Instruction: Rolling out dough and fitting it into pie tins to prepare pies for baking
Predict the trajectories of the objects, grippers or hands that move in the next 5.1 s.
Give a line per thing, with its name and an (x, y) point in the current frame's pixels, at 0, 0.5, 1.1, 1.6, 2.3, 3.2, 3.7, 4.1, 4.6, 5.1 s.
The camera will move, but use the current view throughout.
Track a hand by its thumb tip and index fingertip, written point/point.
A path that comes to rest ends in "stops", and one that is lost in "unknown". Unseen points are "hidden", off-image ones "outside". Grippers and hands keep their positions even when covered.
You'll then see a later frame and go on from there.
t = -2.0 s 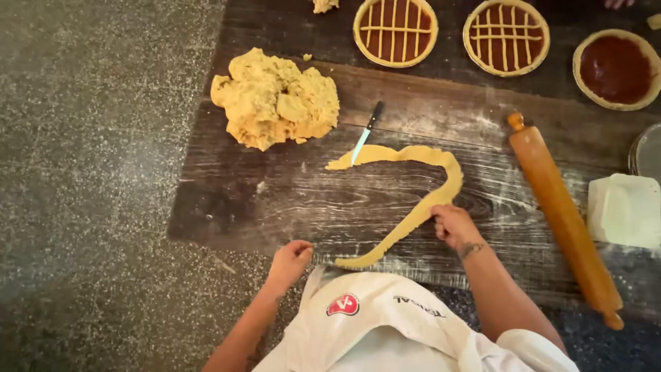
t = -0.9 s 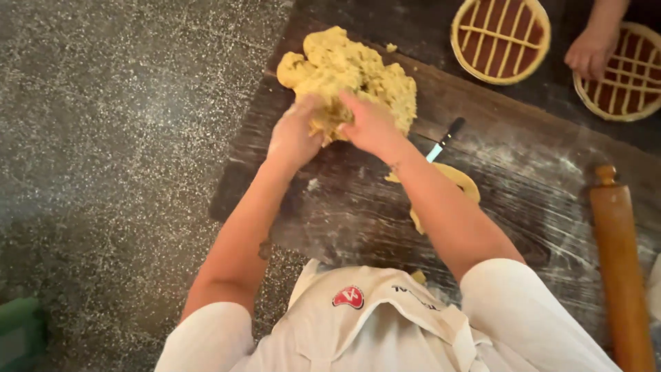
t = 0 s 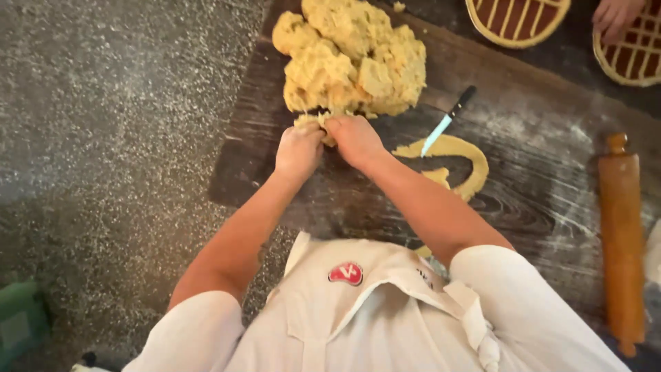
black-handled knife: (447, 121) (447, 121) (523, 156) (542, 179) stops
long strip of dough: (475, 160) (475, 160) (502, 157) (469, 145) (437, 169) hidden hidden hidden hidden hidden
small lump of yellow dough: (318, 127) (428, 187) (440, 186) (443, 189) (432, 196) (460, 197) (437, 247) (482, 219) (482, 227) (439, 241)
left hand: (321, 142)/(323, 136) (409, 198)/(411, 189) (452, 162)/(448, 152) (429, 210)/(427, 149) (419, 214)/(438, 180) (470, 204)/(467, 181) (444, 260)/(444, 237) (495, 225)/(482, 201) (488, 228)/(482, 203) (421, 257)/(437, 252)
right hand: (335, 138)/(333, 133) (463, 143)/(464, 141) (519, 161)/(519, 156) (451, 165)/(463, 162) (421, 205)/(441, 184) (549, 176)/(560, 166) (506, 225)/(513, 215) (520, 219)/(524, 207) (512, 207)/(515, 192) unknown

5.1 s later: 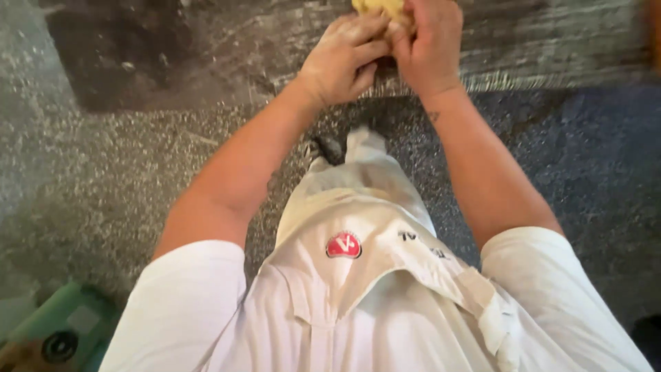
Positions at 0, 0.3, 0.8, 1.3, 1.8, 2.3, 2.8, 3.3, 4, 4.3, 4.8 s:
small lump of yellow dough: (382, 12) (380, 14) (407, 1) outside outside outside outside outside outside outside outside
left hand: (374, 62)/(391, 42) (404, 51)/outside (423, 16)/outside outside outside (416, 13)/outside (424, 34)/outside (472, 19)/outside outside outside outside

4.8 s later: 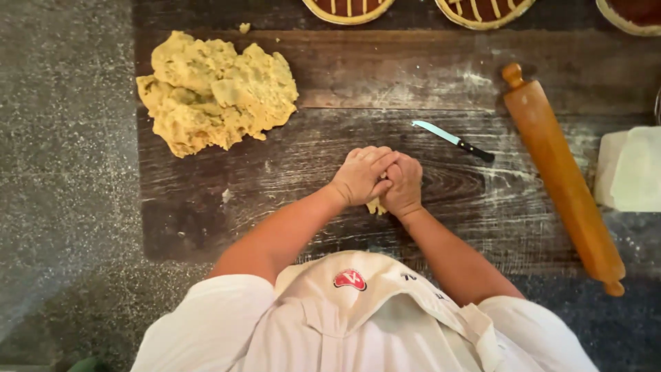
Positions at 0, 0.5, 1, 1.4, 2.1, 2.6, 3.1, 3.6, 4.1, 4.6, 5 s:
small lump of yellow dough: (379, 191) (368, 173) (366, 174) (369, 174) (369, 174) (370, 170) (383, 181) (387, 179) (373, 174) (365, 154) (363, 185)
torn chunk of yellow dough: hidden (272, 89) (266, 75) (271, 156) (269, 137) hidden hidden hidden hidden hidden hidden
left hand: (391, 186)/(396, 154) (299, 106)/(290, 93) (244, 41)/(250, 60) (246, 125)/(265, 134) (245, 112)/(249, 123) (200, 64)/(187, 65) (406, 171)/(400, 149) (405, 162)/(396, 147) (363, 170)/(368, 142) (382, 131)/(388, 109) (365, 193)/(373, 166)
right hand: (377, 175)/(385, 170) (376, 175)/(378, 162) (376, 172)/(379, 158) (316, 138)/(313, 116) (278, 91)/(291, 91) (338, 211)/(347, 176) (457, 202)/(460, 191) (455, 155)/(441, 155) (348, 174)/(354, 148) (360, 134)/(372, 107) (360, 187)/(366, 162)

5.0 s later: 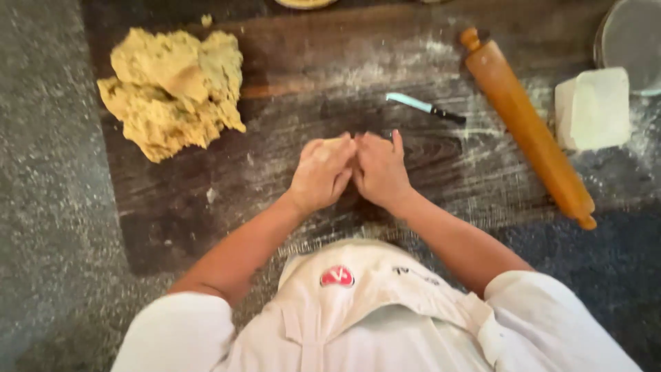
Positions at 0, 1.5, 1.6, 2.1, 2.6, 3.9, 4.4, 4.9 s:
small lump of yellow dough: (351, 158) (356, 177) (355, 167) (366, 156) (363, 179) (351, 183) stops
left hand: (354, 167)/(357, 140) (358, 236)/(355, 184) (361, 183)/(349, 139) (353, 183)/(352, 151) (364, 213)/(355, 183) (365, 205)/(355, 166) (360, 186)/(356, 165) (361, 189)/(354, 153)
right hand: (348, 163)/(350, 138) (354, 233)/(358, 182) (346, 183)/(359, 137) (441, 159)/(418, 162) (326, 171)/(326, 144) (352, 165)/(348, 142) (355, 149)/(346, 142) (341, 170)/(347, 168)

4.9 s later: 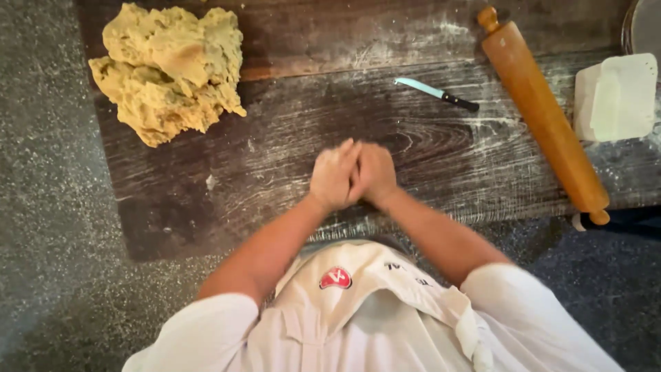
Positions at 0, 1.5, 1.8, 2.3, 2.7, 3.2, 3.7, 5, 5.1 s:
small lump of yellow dough: (353, 170) (344, 170) (342, 161) (343, 159) (344, 173) (341, 188) (332, 183) (327, 202) (338, 199)
left hand: (366, 178)/(359, 140) (350, 206)/(345, 161) (362, 199)/(347, 155) (347, 178)/(334, 140) (340, 185)/(325, 153) (347, 166)/(342, 158) (338, 163)/(330, 158) (312, 184)/(321, 178) (328, 180)/(329, 173)
right hand: (345, 158)/(351, 155) (350, 195)/(358, 156) (339, 187)/(350, 152) (341, 175)/(352, 139) (349, 198)/(360, 157) (334, 183)/(346, 157) (637, 138)/(649, 132) (420, 167)/(412, 147) (397, 160)/(390, 148)

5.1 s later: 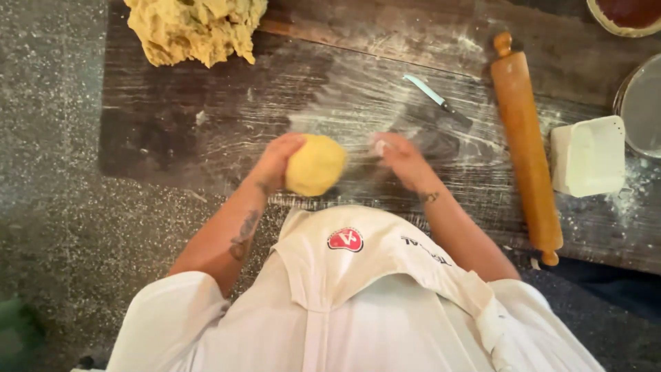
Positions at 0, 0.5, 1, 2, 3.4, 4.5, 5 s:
black-handled knife: (439, 100) (439, 100) (439, 100) (439, 100) (439, 100) (430, 99) (474, 139)
small lump of yellow dough: (314, 165) (350, 131) (349, 125) (346, 119) (354, 132) stops
left hand: (309, 139)/(313, 136) (376, 138)/(381, 108) (377, 124)/(382, 99) (357, 156)/(374, 128) (343, 87)/(346, 89) (362, 161)/(374, 130) (365, 165)/(378, 132)
right hand: (380, 146)/(377, 133) (346, 150)/(351, 115) (346, 140)/(347, 111) (587, 156)/(586, 155) (444, 116)/(450, 116) (427, 126)/(432, 110) (483, 155)/(489, 146)

